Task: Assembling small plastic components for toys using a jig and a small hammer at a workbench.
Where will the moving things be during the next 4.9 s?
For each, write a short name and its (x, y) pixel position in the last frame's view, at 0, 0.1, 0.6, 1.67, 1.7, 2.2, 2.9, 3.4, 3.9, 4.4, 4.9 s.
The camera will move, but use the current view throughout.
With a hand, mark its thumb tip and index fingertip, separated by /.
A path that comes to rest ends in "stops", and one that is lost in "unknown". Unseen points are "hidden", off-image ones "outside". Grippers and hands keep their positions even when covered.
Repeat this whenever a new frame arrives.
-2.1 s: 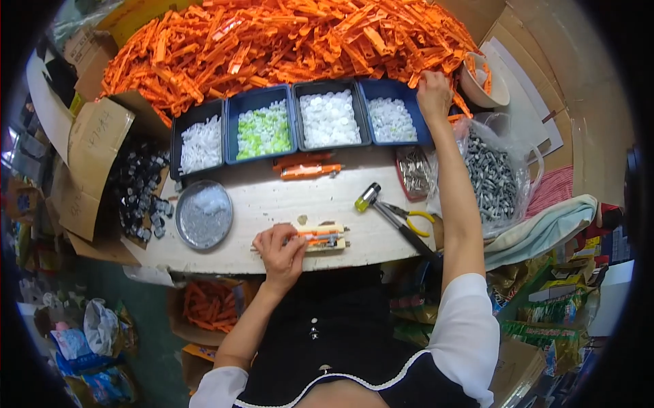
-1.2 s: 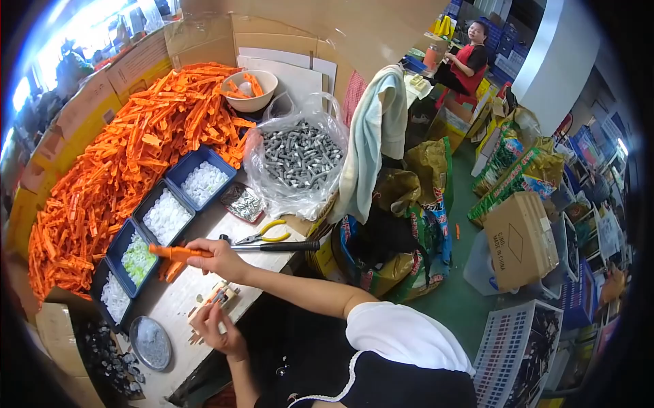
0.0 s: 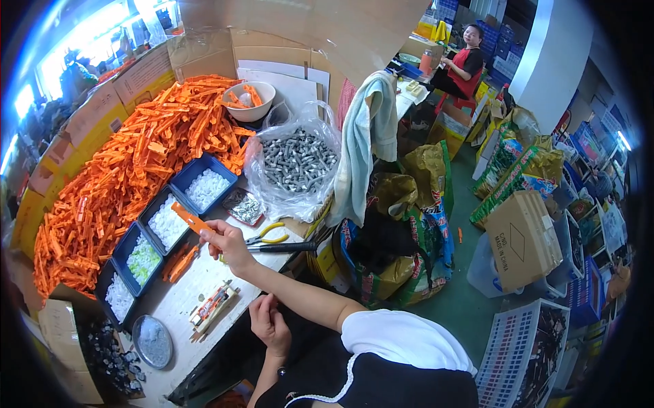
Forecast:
orange plastic cover shell: (195, 221) (194, 224) (193, 228) (217, 233) (217, 233) (219, 226) (214, 231) (211, 235) (218, 229) (199, 304) (194, 367)
left hand: (270, 307)/(271, 295) (268, 308)/(267, 295) (263, 309)/(255, 293) (274, 310)/(255, 298) (275, 310)/(257, 299) (291, 317)/(280, 303) (282, 316)/(268, 304) (278, 316)/(259, 304) (284, 314)/(264, 302) (278, 300)/(274, 290) (265, 286)/(279, 277)
right hand: (203, 231)/(200, 228) (202, 233)/(199, 230) (202, 238)/(199, 234) (223, 245)/(219, 239) (223, 245)/(219, 239) (226, 238)/(222, 233) unknown

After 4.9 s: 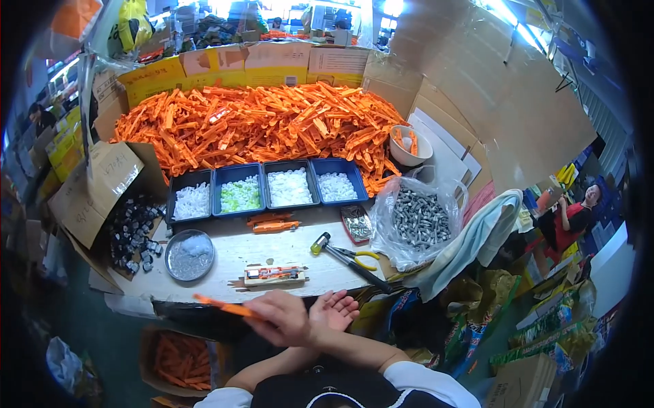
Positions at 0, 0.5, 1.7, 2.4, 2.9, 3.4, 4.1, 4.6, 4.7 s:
small hammer with yellow tip and black handle: (352, 264) (352, 264) (352, 264) (352, 264) (352, 264) (352, 264) (345, 258) (326, 272) (327, 273)
orange plastic cover shell: (230, 307) (296, 312) hidden (289, 272) (262, 273) (262, 274) (278, 274) stops
left hand: (325, 292)/(341, 293) (261, 285)/(277, 282) (324, 329)/(325, 320) (232, 284)/(230, 277) (248, 281)/(243, 261) (252, 283)/(249, 262) (256, 286)/(275, 274) stops
right hand: (246, 320)/(244, 306) (316, 315)/(309, 306) (333, 27)/(324, 36) (294, 279)/(288, 265) (269, 276)/(256, 268) (266, 280)/(256, 272) (345, 261)/(342, 252) (321, 270)/(321, 265) (322, 272)/(322, 267)

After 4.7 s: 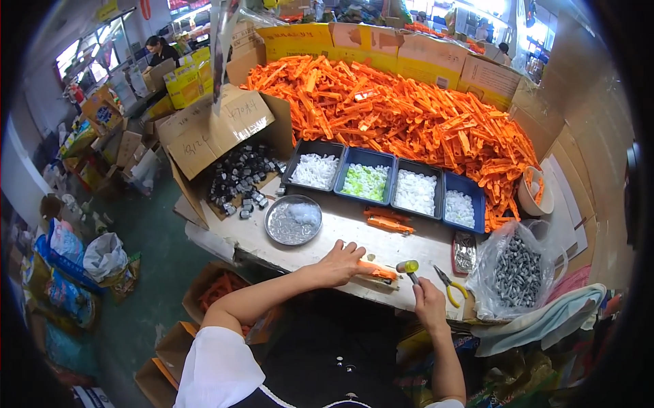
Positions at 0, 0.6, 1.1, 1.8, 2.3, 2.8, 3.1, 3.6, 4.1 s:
small hammer with yellow tip and black handle: (420, 290) (417, 288) (422, 288) (412, 289) (401, 281) (405, 276) (405, 260) (396, 272) (443, 290)
left hand: (348, 268)/(372, 270) (346, 261)/(368, 266) (349, 270)/(370, 272) (350, 271)/(373, 268) (352, 264)/(370, 251) (351, 266)/(366, 247) (374, 295)/(389, 281) (374, 300)/(385, 289) (364, 270)/(371, 261)
right hand: (416, 286)/(418, 281) (411, 283)/(412, 278) (404, 282)/(409, 276) (399, 281)/(405, 279) (390, 275)/(391, 263) (386, 257)/(391, 258) (390, 247)/(390, 241) (376, 257)/(378, 254) (431, 274)/(433, 269)

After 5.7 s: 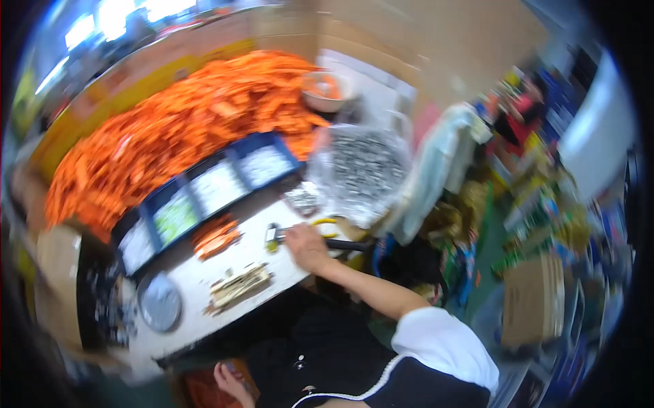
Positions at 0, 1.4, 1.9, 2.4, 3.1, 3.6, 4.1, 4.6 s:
left hand: (230, 367)/(222, 361) (243, 356)/(239, 359) (242, 357)/(240, 361) (242, 360)/(238, 365) (240, 354)/(230, 358) stops

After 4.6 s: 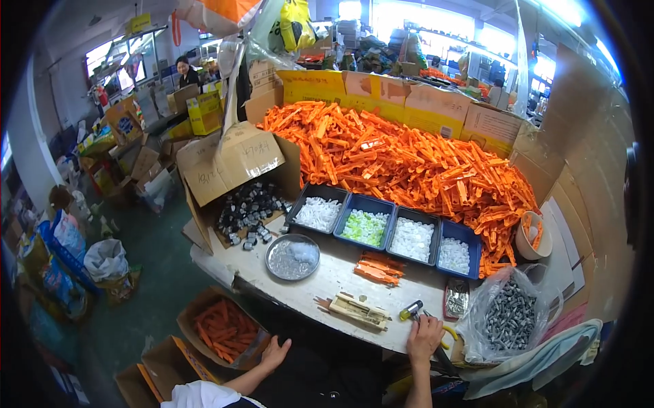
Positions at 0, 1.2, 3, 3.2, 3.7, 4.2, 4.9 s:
orange plastic housing shell: hidden hidden (366, 312) (365, 311) (350, 305) (355, 306) (358, 307)
small grey and black gearbox: hidden hidden (251, 252) (240, 245) (313, 287) (343, 299) (342, 299)
left hand: (289, 339)/(276, 334) (284, 314)/(281, 309) (256, 255)/(253, 248) (243, 249)/(243, 243) (307, 279)/(317, 283) (351, 299)/(347, 297) (355, 277)/(352, 274)
right hand: (416, 324)/(421, 319) (421, 321)/(425, 314) (386, 324)/(384, 308) (380, 325)/(381, 309) (353, 318)/(351, 299) (361, 308)/(365, 297) (373, 305)/(373, 299)

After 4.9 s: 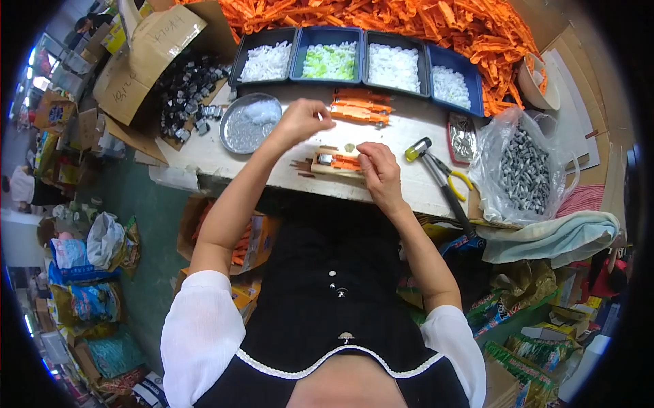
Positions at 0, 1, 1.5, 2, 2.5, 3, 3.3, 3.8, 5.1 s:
small green plastic gear: hidden (329, 48) (317, 97) (341, 179) (348, 185) (344, 179) (348, 177) (344, 171) hidden
thin metal pin: hidden hidden hidden (364, 172) (349, 177) (346, 172) (353, 175) (345, 168) hidden
left hand: (333, 124)/(328, 122) (331, 50)/(328, 45) (312, 97)/(315, 90) (340, 186)/(342, 168) (346, 192)/(347, 169) (342, 185)/(344, 166) (342, 183)/(346, 168) (339, 178)/(343, 165) (339, 164)/(338, 144)
right hand: (364, 157)/(363, 148) (459, 133)/(460, 133) (471, 136)/(470, 129) (371, 172)/(372, 168) (354, 175)/(355, 167) (357, 174)/(356, 167) (356, 180)/(360, 167) (349, 175)/(351, 171) (369, 152)/(371, 149)

